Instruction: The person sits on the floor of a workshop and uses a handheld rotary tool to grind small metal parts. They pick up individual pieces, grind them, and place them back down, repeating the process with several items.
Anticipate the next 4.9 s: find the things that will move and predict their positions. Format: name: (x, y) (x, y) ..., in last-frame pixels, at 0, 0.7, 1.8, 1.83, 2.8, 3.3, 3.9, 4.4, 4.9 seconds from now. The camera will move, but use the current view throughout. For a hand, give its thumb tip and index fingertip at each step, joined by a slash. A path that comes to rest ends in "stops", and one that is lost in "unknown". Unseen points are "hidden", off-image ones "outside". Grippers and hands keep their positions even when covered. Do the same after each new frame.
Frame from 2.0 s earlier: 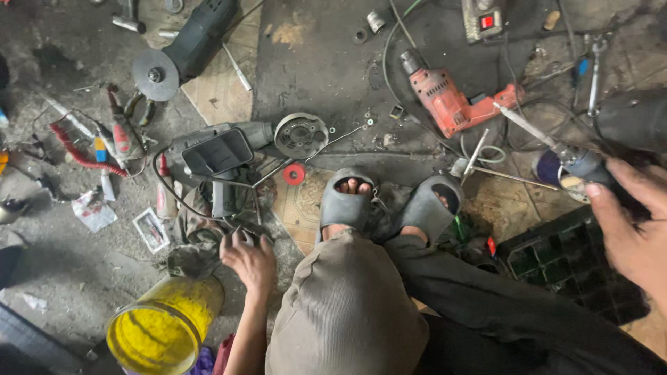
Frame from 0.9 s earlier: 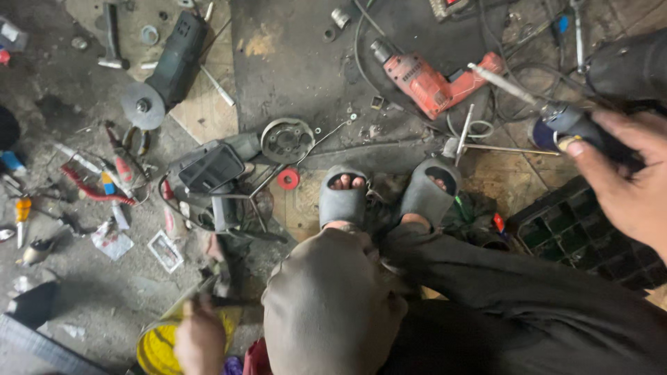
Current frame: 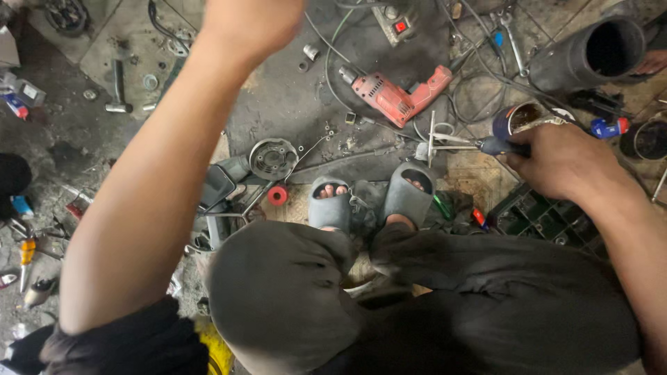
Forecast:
soldering-iron-like tool with dark blue handle: (490, 146) (515, 153) (557, 142) (557, 142) (523, 132) (522, 132) (521, 119) (460, 129) (451, 123)
small metal part: (349, 144) (349, 144) hidden hidden (337, 167) (355, 150) (321, 134) (271, 146) (262, 165)
right hand: (510, 163)/(514, 143) (529, 168)/(538, 153) (571, 154)/(585, 143) (571, 154)/(585, 143) (536, 148)/(549, 129) (537, 148)/(546, 129) (537, 138)/(541, 120) (481, 142)/(487, 110) (478, 137)/(474, 99)

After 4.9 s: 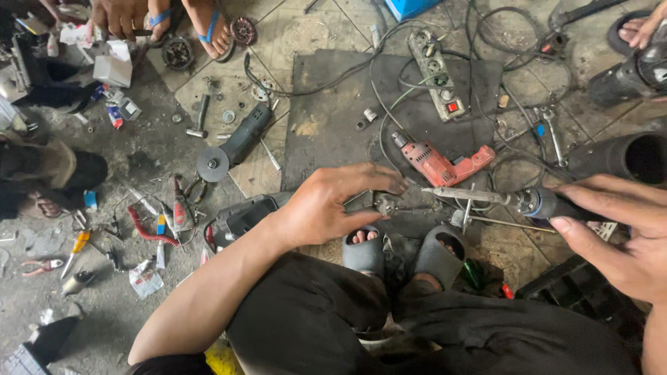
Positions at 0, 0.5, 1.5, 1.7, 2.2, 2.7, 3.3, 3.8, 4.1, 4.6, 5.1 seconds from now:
soldering-iron-like tool with dark blue handle: (534, 202) (541, 184) (510, 174) (535, 188) (530, 204) (526, 206) (524, 209) (522, 212) (511, 208) (514, 206) (531, 216)
small metal part: (387, 202) (378, 196) (380, 171) (386, 183) (387, 185) (389, 189) (392, 191) (389, 182) (383, 177) (381, 172) (384, 171)
left hand: (380, 221)/(397, 186) (381, 219)/(396, 183) (381, 195)/(386, 153) (381, 204)/(386, 165) (385, 205)/(381, 165) (386, 210)/(381, 168) (386, 212)/(386, 169) (379, 199)/(382, 162) (376, 197)/(382, 160) (373, 187)/(386, 153) (382, 191)/(380, 152)
right hand: (558, 217)/(557, 186) (557, 201)/(559, 169) (530, 197)/(538, 167) (555, 199)/(564, 169) (543, 212)/(549, 182) (541, 218)/(550, 187) (540, 221)/(548, 190) (547, 225)/(549, 198) (543, 227)/(538, 197) (539, 225)/(543, 195) (558, 239)/(568, 208)

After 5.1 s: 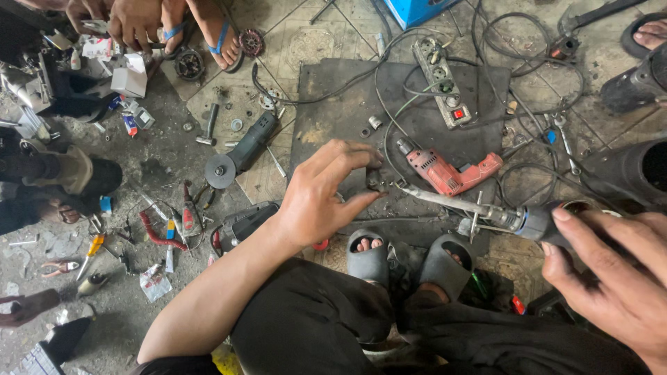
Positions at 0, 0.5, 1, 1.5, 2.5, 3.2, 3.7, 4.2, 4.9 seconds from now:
soldering-iron-like tool with dark blue handle: (529, 222) (519, 222) (516, 221) (515, 219) (570, 189) (552, 171) (494, 211) (423, 234) (431, 241)
small metal part: (376, 179) (375, 183) (375, 184) (381, 192) (372, 188) (393, 227) (279, 115) (371, 204) (375, 226)
left hand: (376, 199)/(371, 160) (375, 204)/(375, 167) (374, 203)/(376, 166) (373, 208)/(382, 174) (368, 207)/(368, 169) (379, 242)/(375, 200) (299, 136)/(279, 111) (373, 204)/(366, 188) (369, 211)/(374, 188)
right hand: (560, 244)/(565, 211) (546, 243)/(548, 213) (543, 242)/(547, 212) (549, 238)/(543, 212) (588, 220)/(605, 199) (565, 199)/(578, 181) (514, 240)/(523, 220) (432, 253)/(438, 239) (443, 262)/(446, 247)

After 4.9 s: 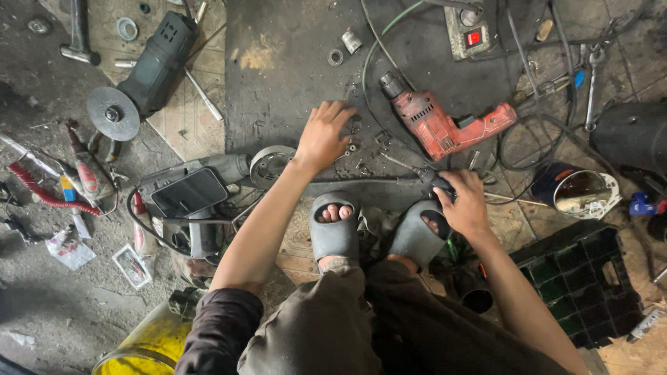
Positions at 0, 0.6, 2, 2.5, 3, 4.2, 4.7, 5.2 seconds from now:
soldering-iron-like tool with dark blue handle: (427, 177) (431, 172) outside outside outside stops
small metal part: (351, 146) (359, 157) stops
left hand: (348, 140)/(354, 109) (334, 205)/(333, 193) (337, 230)/(348, 215) (337, 218)/(343, 212) (352, 232)/(355, 218) (340, 235)/(340, 219) (340, 234)/(344, 211) (361, 166)/(354, 154)
right hand: (435, 191)/(440, 175) (438, 191)/(444, 171) outside outside (530, 17)/(549, 5) (397, 225)/(406, 223) (393, 211)/(412, 218) (403, 206)/(418, 217)

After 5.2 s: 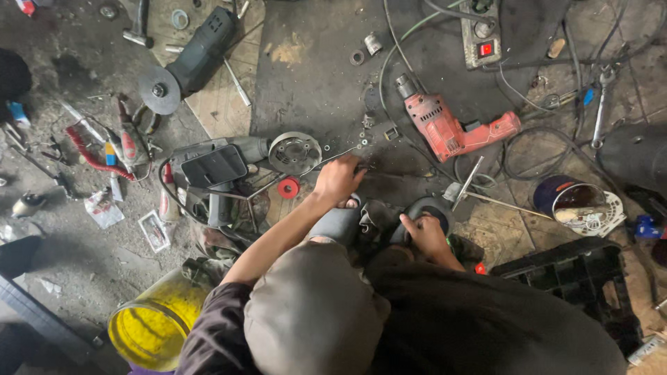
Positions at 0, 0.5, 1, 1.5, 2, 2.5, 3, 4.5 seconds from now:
small metal part: (364, 168) (367, 161) (369, 183) (347, 185) (329, 162) (346, 171) (336, 162) (98, 125)
left hand: (364, 172)/(360, 161) (374, 160)/(370, 153) (365, 187)/(368, 184) (344, 195)/(350, 197) (320, 161)/(326, 161) (348, 176)/(350, 173) (339, 164)/(341, 164) (93, 136)/(88, 137)
right hand: (402, 218)/(416, 232) (406, 210)/(416, 226) (400, 209)/(413, 217) (401, 219)/(404, 212) (423, 217)/(404, 205) (406, 207)/(422, 220) (407, 211)/(423, 229) (417, 212)/(427, 229)

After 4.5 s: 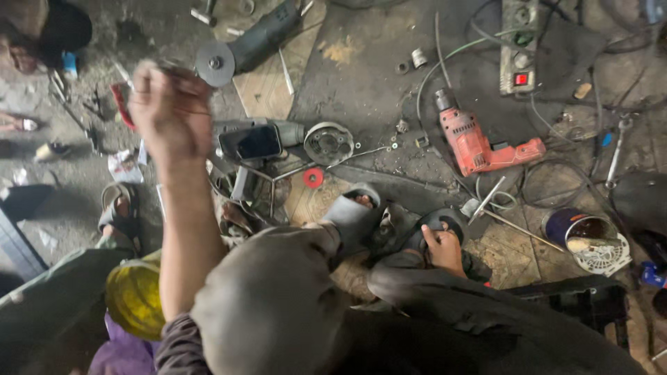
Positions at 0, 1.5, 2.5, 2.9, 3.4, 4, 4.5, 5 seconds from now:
round metal housing: (328, 144) (328, 144) (331, 155) (326, 206) (323, 221) (293, 227) (303, 215) (309, 213)
dark rag: (396, 224) (396, 224) (396, 224) (396, 224) (396, 224) (377, 253) (386, 266) (395, 253)
left hand: (162, 76)/(158, 77) (277, 145)/(275, 134) (335, 176)/(327, 118) (325, 228)/(325, 174) (340, 231)/(326, 192) (299, 227)/(287, 201) (293, 222)/(287, 204) (309, 200)/(307, 185)
right hand: (425, 226)/(432, 245) (428, 230)/(431, 243) (436, 233)/(436, 247) (437, 235)/(442, 248) (436, 234)/(441, 248) (397, 269)/(390, 242) (417, 257)/(418, 243) (480, 224)/(485, 221)

